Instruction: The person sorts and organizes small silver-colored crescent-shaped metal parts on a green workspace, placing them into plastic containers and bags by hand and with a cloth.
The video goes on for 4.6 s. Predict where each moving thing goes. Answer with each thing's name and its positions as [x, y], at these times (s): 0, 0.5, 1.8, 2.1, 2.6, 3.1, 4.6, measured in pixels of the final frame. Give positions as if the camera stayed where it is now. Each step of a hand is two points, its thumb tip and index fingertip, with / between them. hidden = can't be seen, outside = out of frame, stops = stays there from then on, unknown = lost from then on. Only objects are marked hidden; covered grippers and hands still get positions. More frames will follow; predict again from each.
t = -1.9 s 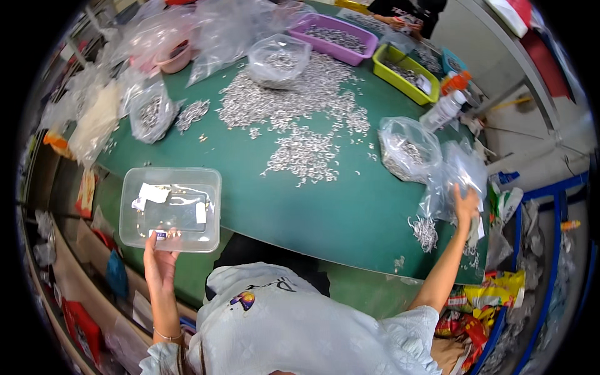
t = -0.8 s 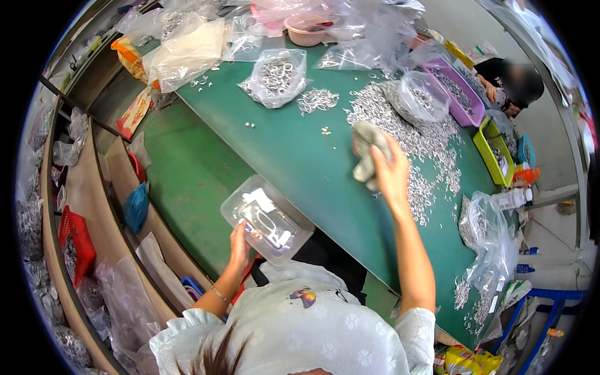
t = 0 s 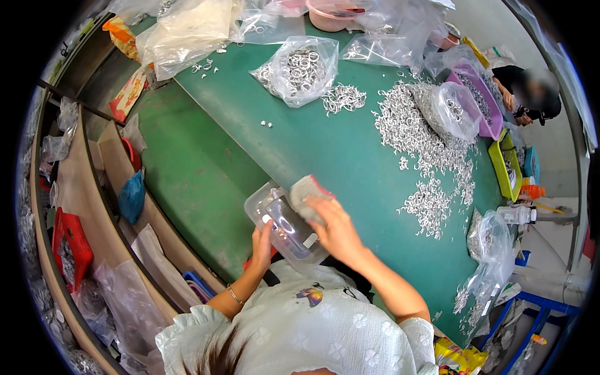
clear plastic container: [284, 223] [295, 231] [465, 273] [506, 292] [514, 241] stops
grey-beige cloth: [307, 195] [382, 177] [455, 303] [478, 326] [502, 266] [513, 274] [513, 274]
pile of silver crescent parts: [428, 206] [428, 206] [428, 206] [428, 206] [428, 206] [428, 206] [443, 209]
left hand: [268, 221]/[273, 217] [271, 228]/[276, 222] [474, 243]/[463, 240] [507, 267]/[489, 260] [423, 191]/[419, 189] [410, 209]/[421, 190] [419, 191]/[430, 187]
right hand: [313, 220]/[309, 199] [381, 199]/[383, 179] [458, 304]/[465, 292] [492, 313]/[493, 310] [510, 256]/[513, 260] [524, 265]/[526, 272] [451, 195]/[451, 191]

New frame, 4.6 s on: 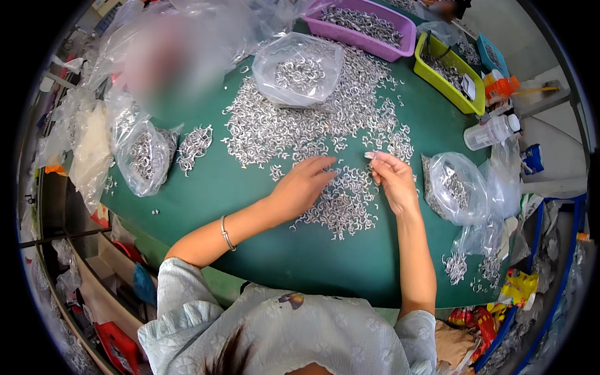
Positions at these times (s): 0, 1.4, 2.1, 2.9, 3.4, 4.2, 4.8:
pile of silver crescent parts: [341, 202] [316, 223] [310, 224] [310, 224] [310, 224] [310, 224] [313, 208]
left hand: [321, 183]/[333, 171] [305, 208]/[316, 199] [316, 207]/[321, 194] [168, 160]/[165, 147] [251, 186]/[258, 185] [270, 145]/[262, 122] [297, 151]/[297, 126]
right hand: [371, 160]/[370, 155] [334, 188]/[334, 181] [338, 203]/[336, 190] [331, 184]/[327, 179] [302, 196]/[298, 183] [332, 138]/[338, 117] [309, 172]/[314, 141]

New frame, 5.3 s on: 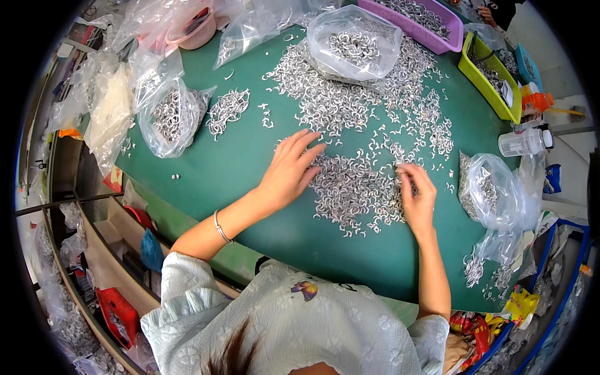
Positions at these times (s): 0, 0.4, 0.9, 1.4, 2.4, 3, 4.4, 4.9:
pile of silver crescent parts: [354, 190] [350, 191] [353, 186] [352, 169] stops
left hand: [317, 172]/[328, 153] [331, 185]/[343, 177] [330, 179]/[331, 172] [181, 175]/[179, 170] [172, 173]/[170, 168] [239, 193]/[242, 187] [352, 237]/[362, 236] [341, 204]/[351, 187]
right hand: [395, 181]/[396, 167] [378, 194]/[388, 168] [374, 208]/[382, 184] [377, 207]/[384, 183] [363, 207]/[372, 186] [368, 218]/[353, 196] [494, 282]/[496, 281] [497, 292]/[499, 290]

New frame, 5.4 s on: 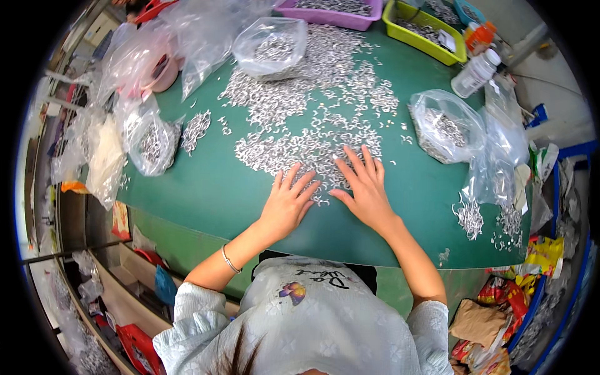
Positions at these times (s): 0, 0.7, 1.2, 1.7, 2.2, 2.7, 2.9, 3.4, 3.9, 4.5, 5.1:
pile of silver crescent parts: [307, 155] [310, 165] [310, 167] [311, 165] [308, 165] stops
left hand: [308, 203]/[317, 182] [306, 196]/[321, 180] [311, 196]/[325, 180] [326, 167]/[327, 156] [331, 175]/[340, 166] [346, 190]/[353, 180] [340, 209]/[341, 200] [334, 220]/[332, 214] [321, 207]/[322, 201] [331, 210]/[336, 201] [328, 210]/[331, 209]
right hand: [337, 194]/[340, 166] [349, 189]/[348, 181] [369, 167]/[368, 155] [356, 180]/[361, 180] [361, 179]/[369, 179] [378, 185]/[377, 185] [373, 205]/[376, 202] [353, 216]/[361, 216] [445, 214]/[448, 218] [346, 217]/[341, 215] [338, 216]/[333, 218]

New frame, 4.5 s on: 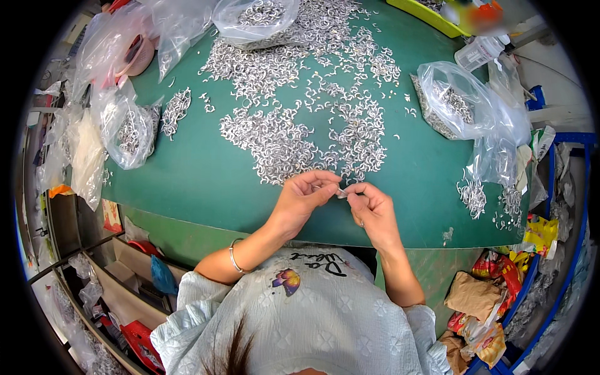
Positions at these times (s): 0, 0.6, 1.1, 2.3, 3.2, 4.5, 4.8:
handful of silver metal rings: hidden hidden hidden [290, 157] [325, 181] [244, 160] [242, 158]
left hand: [333, 189]/[338, 179] [329, 189]/[332, 188] [180, 123]/[175, 117] [288, 156]/[301, 139] [320, 166]/[337, 163] [243, 137]/[251, 140] [247, 121]/[245, 114]
right hand: [349, 197]/[343, 195] [340, 195]/[334, 198] [357, 184]/[350, 182] [360, 148]/[359, 137] [331, 169]/[329, 158] [259, 119]/[252, 106] [264, 108]/[255, 97]

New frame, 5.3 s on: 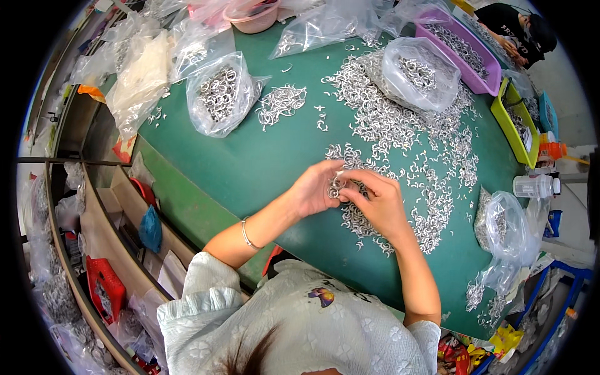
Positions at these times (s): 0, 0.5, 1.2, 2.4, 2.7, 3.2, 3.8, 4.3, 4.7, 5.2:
pile of silver crescent parts: [384, 202] [384, 202] [384, 202] [384, 202] [384, 202] [384, 202] [387, 202] [386, 198] [388, 201] [399, 210]
handful of silver metal rings: [336, 187] [326, 194] [221, 101] hidden hidden hidden hidden hidden hidden hidden
left hand: [342, 160]/[348, 174] [335, 177]/[344, 173] [221, 92]/[226, 82] [206, 82]/[208, 75] [277, 160]/[275, 146] [250, 114]/[251, 97] [216, 97]/[217, 82] [335, 157]/[339, 150] [336, 162]/[340, 157] [355, 190]/[365, 183]
right hand: [350, 181]/[351, 165] [356, 158]/[355, 149] [390, 185]/[376, 180] [366, 165]/[371, 146] [375, 172]/[375, 165] [388, 181]/[390, 171] [336, 189]/[336, 158] [382, 208]/[382, 193] [375, 213]/[378, 198] [362, 207]/[371, 193]

